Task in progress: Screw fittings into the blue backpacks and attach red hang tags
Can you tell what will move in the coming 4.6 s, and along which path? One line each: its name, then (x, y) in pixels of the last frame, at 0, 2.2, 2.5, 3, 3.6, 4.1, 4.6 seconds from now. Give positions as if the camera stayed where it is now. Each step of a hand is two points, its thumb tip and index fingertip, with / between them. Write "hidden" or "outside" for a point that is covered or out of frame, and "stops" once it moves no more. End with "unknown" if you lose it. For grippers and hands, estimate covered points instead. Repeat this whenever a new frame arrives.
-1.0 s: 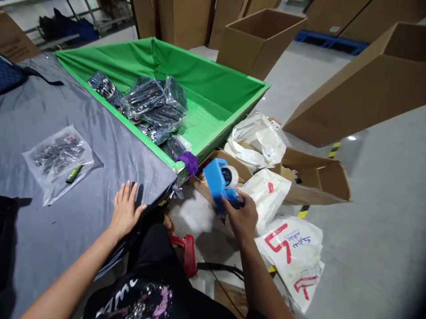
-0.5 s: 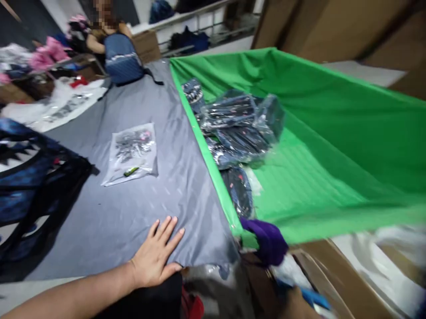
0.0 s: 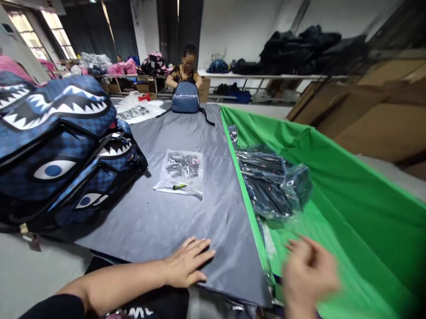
lime green screwdriver: (179, 187) (213, 257) (203, 260) (159, 246) (210, 260) (228, 276) (221, 245)
blue checkered shark backpack: (57, 142) (132, 270) (116, 278) (142, 247) (154, 233) (159, 227) (160, 217)
left hand: (203, 280)/(214, 250) (95, 277)/(104, 285) (75, 281)/(92, 257) (134, 317)/(152, 291) (209, 232)/(205, 223) (203, 219)/(198, 205) (196, 245)/(194, 231)
right hand: (286, 240)/(285, 226) (211, 265)/(218, 267) (202, 260)/(208, 259) (154, 242)/(165, 244) (210, 250)/(218, 249) (222, 260)/(225, 256) (209, 233)/(205, 238)

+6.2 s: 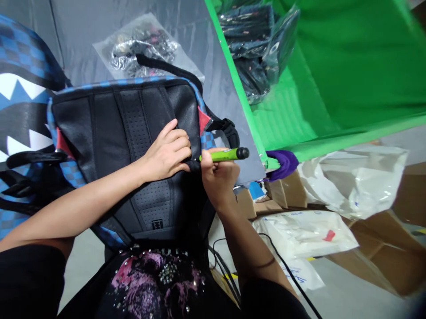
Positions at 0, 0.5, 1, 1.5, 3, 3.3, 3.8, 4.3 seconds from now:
lime green screwdriver: (224, 155) (229, 174) outside (151, 265) (156, 194) (151, 193) (156, 192) (155, 192)
blue checkered shark backpack: (130, 159) (141, 180) (141, 304) (138, 254) (135, 217) stops
left hand: (193, 169)/(186, 159) (180, 152)/(179, 136) (134, 275)/(119, 245) (129, 191)/(127, 138) (144, 172)/(147, 133) (143, 170)/(147, 134) (139, 169)/(145, 135) (141, 172)/(145, 135)
right hand: (202, 152)/(199, 168) (209, 168)/(210, 158) (148, 288)/outside (144, 245)/(123, 258) (149, 198)/(140, 192) (149, 196)/(138, 192) (153, 194)/(136, 194) (146, 194)/(140, 188)

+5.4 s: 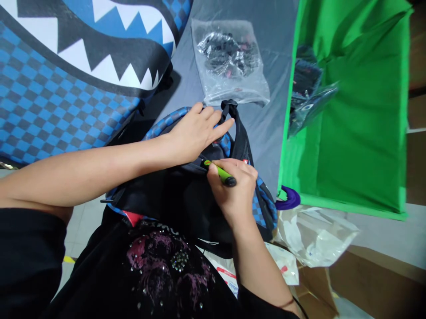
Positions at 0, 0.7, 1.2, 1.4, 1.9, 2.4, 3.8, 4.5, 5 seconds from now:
lime green screwdriver: (220, 173) (217, 174) (203, 170) (202, 171) (194, 165) (190, 160) (188, 160) (188, 159) hidden
blue checkered shark backpack: (186, 186) (192, 194) (203, 197) (205, 197) (201, 196) (196, 194) (185, 191) (183, 187) (182, 185)
left hand: (207, 149)/(234, 122) (193, 157)/(229, 118) (172, 149)/(211, 112) (169, 143)/(207, 111) (165, 144)/(199, 106) (165, 141)/(186, 95) (165, 138)/(186, 98) stops
right hand: (208, 163)/(204, 165) (207, 167)/(201, 164) (195, 168)/(192, 159) (192, 168)/(188, 161) (186, 163)/(182, 155) (180, 158)/(176, 152) (181, 158)/(176, 152) (180, 159)/(174, 154) (245, 109)/(238, 95)

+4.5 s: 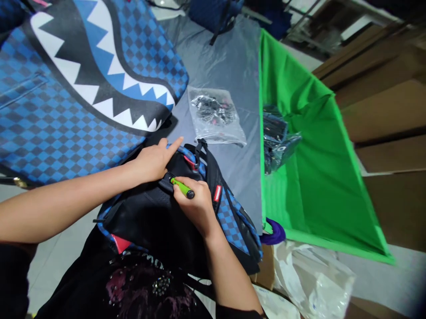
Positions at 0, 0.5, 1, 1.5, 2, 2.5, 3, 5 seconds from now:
lime green screwdriver: (182, 187) hidden hidden hidden (261, 145) (232, 192) (193, 185) hidden
blue checkered shark backpack: (176, 213) (176, 210) (188, 182) (187, 182) (182, 211) (186, 235) (183, 227) hidden
black and red hang tag: hidden hidden hidden hidden (238, 147) (205, 176) hidden hidden
left hand: (166, 168)/(182, 138) (165, 167)/(182, 139) (162, 166)/(182, 141) (163, 165)/(183, 139) (167, 164)/(183, 136) (194, 182)/(204, 181) (155, 183)/(152, 152) unknown
right hand: (175, 186)/(171, 181) (229, 149)/(224, 138) (212, 123)/(213, 117) (210, 128)/(212, 124) (241, 142)/(235, 142) (217, 186)/(206, 179) (194, 186)/(184, 183) unknown

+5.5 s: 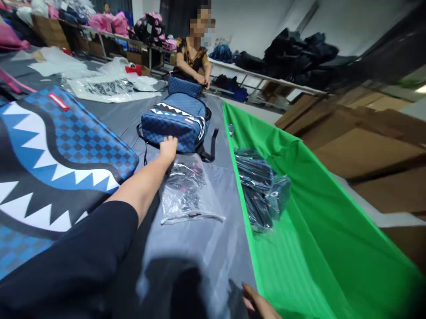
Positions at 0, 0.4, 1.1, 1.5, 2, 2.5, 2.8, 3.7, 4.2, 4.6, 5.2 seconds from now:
blue checkered shark backpack: (53, 173) (19, 200) outside outside (98, 299) (91, 302) (93, 278) (88, 268) (87, 266) (87, 266) (88, 262)
left hand: (176, 143)/(179, 142) (109, 230)/(115, 187) unknown

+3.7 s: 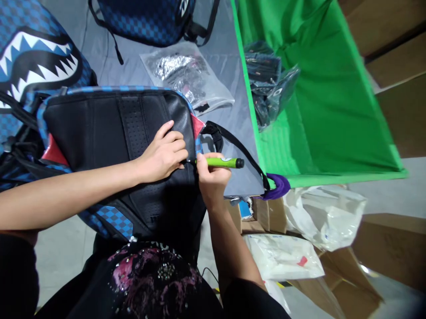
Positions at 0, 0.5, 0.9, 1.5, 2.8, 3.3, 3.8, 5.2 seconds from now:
lime green screwdriver: (221, 163) (217, 160) (217, 159) (216, 155) hidden hidden hidden (156, 179)
blue checkered shark backpack: (123, 159) (122, 159) (122, 159) (121, 157) hidden hidden hidden (140, 195)

